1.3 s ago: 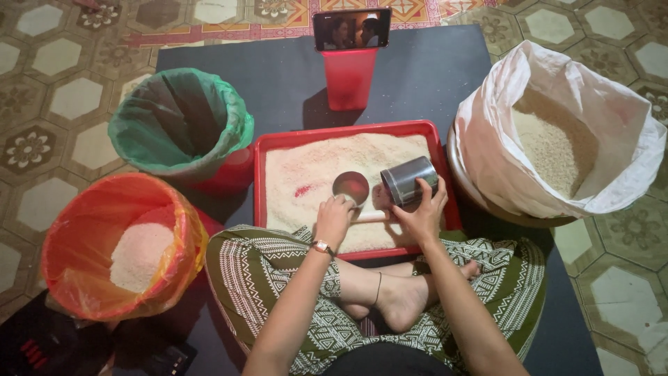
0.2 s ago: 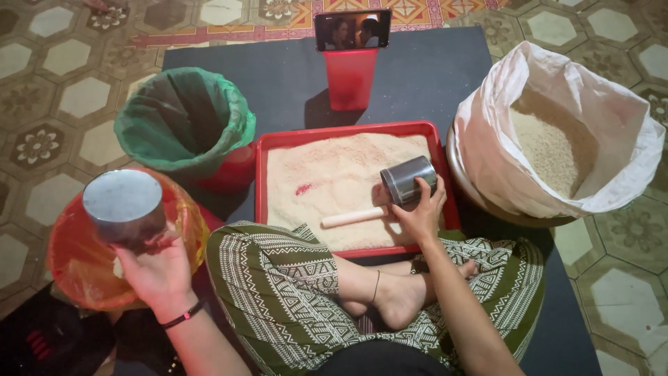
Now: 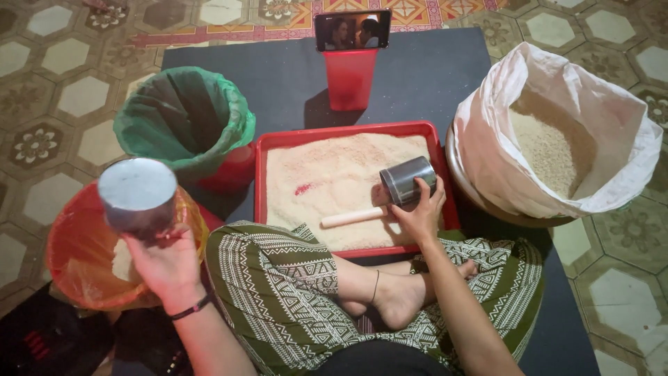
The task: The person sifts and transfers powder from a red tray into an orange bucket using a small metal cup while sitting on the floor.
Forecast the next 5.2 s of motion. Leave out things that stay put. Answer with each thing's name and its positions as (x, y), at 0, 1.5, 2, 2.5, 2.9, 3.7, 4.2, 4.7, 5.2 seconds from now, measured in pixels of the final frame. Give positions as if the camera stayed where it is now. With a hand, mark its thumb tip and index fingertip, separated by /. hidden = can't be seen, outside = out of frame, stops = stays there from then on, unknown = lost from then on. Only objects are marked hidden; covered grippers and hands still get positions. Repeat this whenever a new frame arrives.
small metal cup: (140, 198) (332, 175) (348, 195) (350, 196) (342, 189) (358, 185) stops
large metal can: (408, 181) (411, 181) (400, 181) (392, 181) (399, 173) (387, 149) (397, 158) (411, 183) (413, 181)
white leveling stick: (354, 217) (354, 217) (354, 217) (354, 217) (354, 217) (354, 217) (361, 218) (360, 216) (359, 164)
left hand: (126, 230)/(138, 215) (337, 183)/(338, 183) (340, 197)/(337, 196) (345, 195)/(339, 195) (342, 198)/(343, 193) (359, 201)/(364, 190) (355, 222)/(349, 210) (357, 224)/(356, 212) (357, 173)/(353, 162)
right hand: (392, 207)/(416, 178) (392, 208)/(418, 179) (380, 203)/(405, 176) (373, 200)/(402, 173) (390, 184)/(422, 166) (376, 187)/(396, 150) (384, 190)/(403, 159) (392, 209)/(420, 180) (393, 208)/(420, 179)

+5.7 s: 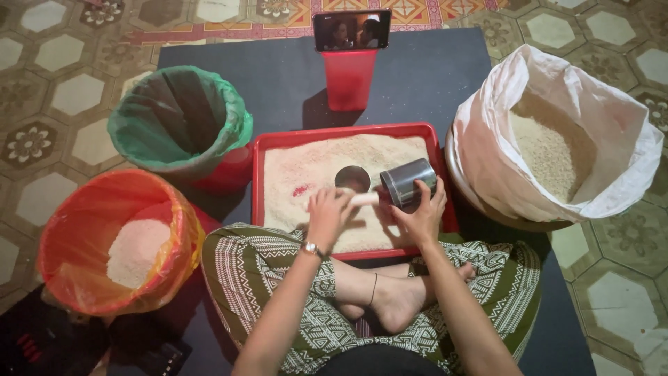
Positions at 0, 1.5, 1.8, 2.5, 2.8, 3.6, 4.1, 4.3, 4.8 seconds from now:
small metal cup: (353, 183) (183, 189) (132, 203) (270, 155) (380, 168) (576, 123) (544, 153) (530, 158) (556, 140)
white leveling stick: (357, 200) (341, 232) stops
left hand: (356, 205)/(355, 198) (186, 216)/(179, 211) (114, 229)/(124, 227) (266, 170)/(253, 161) (374, 194)/(375, 192) (193, 206)/(159, 204) (189, 222)/(178, 218) (192, 227)/(182, 222) (367, 260)/(370, 248)
right hand: (389, 209)/(416, 181) (446, 207)/(457, 196) (443, 208)/(453, 201) (426, 206)/(442, 193) (410, 195)/(411, 174) (566, 125)/(604, 103) (518, 157)/(546, 144) (511, 156)/(536, 150) (602, 131)/(575, 126)

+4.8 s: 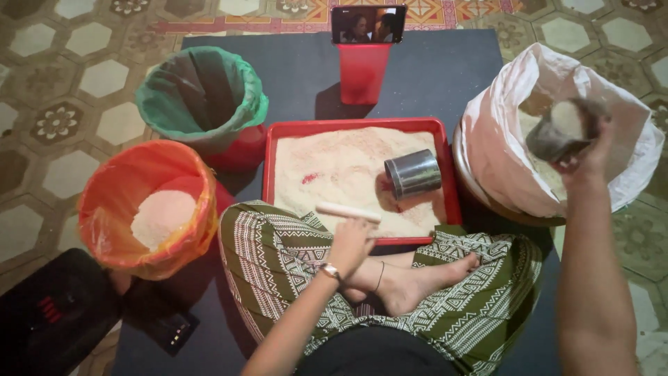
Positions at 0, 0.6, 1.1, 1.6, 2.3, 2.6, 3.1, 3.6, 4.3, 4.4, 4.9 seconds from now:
small metal cup: (564, 129) (420, 126) (383, 129) (573, 86) (532, 150) (528, 149) (535, 84) (399, 123) (555, 70) (570, 90) (545, 158)
left hand: (373, 238)/(376, 227) (372, 246)/(375, 239) (373, 243)/(373, 242) (375, 240)/(372, 243) (378, 242)/(373, 247) (380, 243)/(379, 245) (380, 243)/(376, 239) (381, 245)/(377, 241) (381, 240)/(380, 235) stops
right hand: (607, 119)/(583, 117) (423, 128)/(440, 101) (373, 156)/(372, 130) (540, 120)/(576, 82) (516, 160)/(531, 139) (550, 148)/(544, 150) (574, 94)/(560, 85) (384, 145)/(400, 109) (520, 86)/(548, 62) (544, 113)/(563, 90) (533, 162)/(546, 150)

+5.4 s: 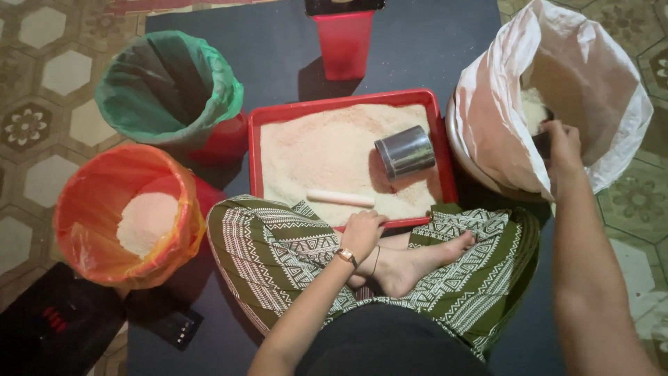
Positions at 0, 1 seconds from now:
small metal cup: (536, 123) (395, 121)
left hand: (382, 226)/(384, 220) (334, 169)/(333, 163)
right hand: (549, 124)/(547, 127) (382, 129)/(403, 102)

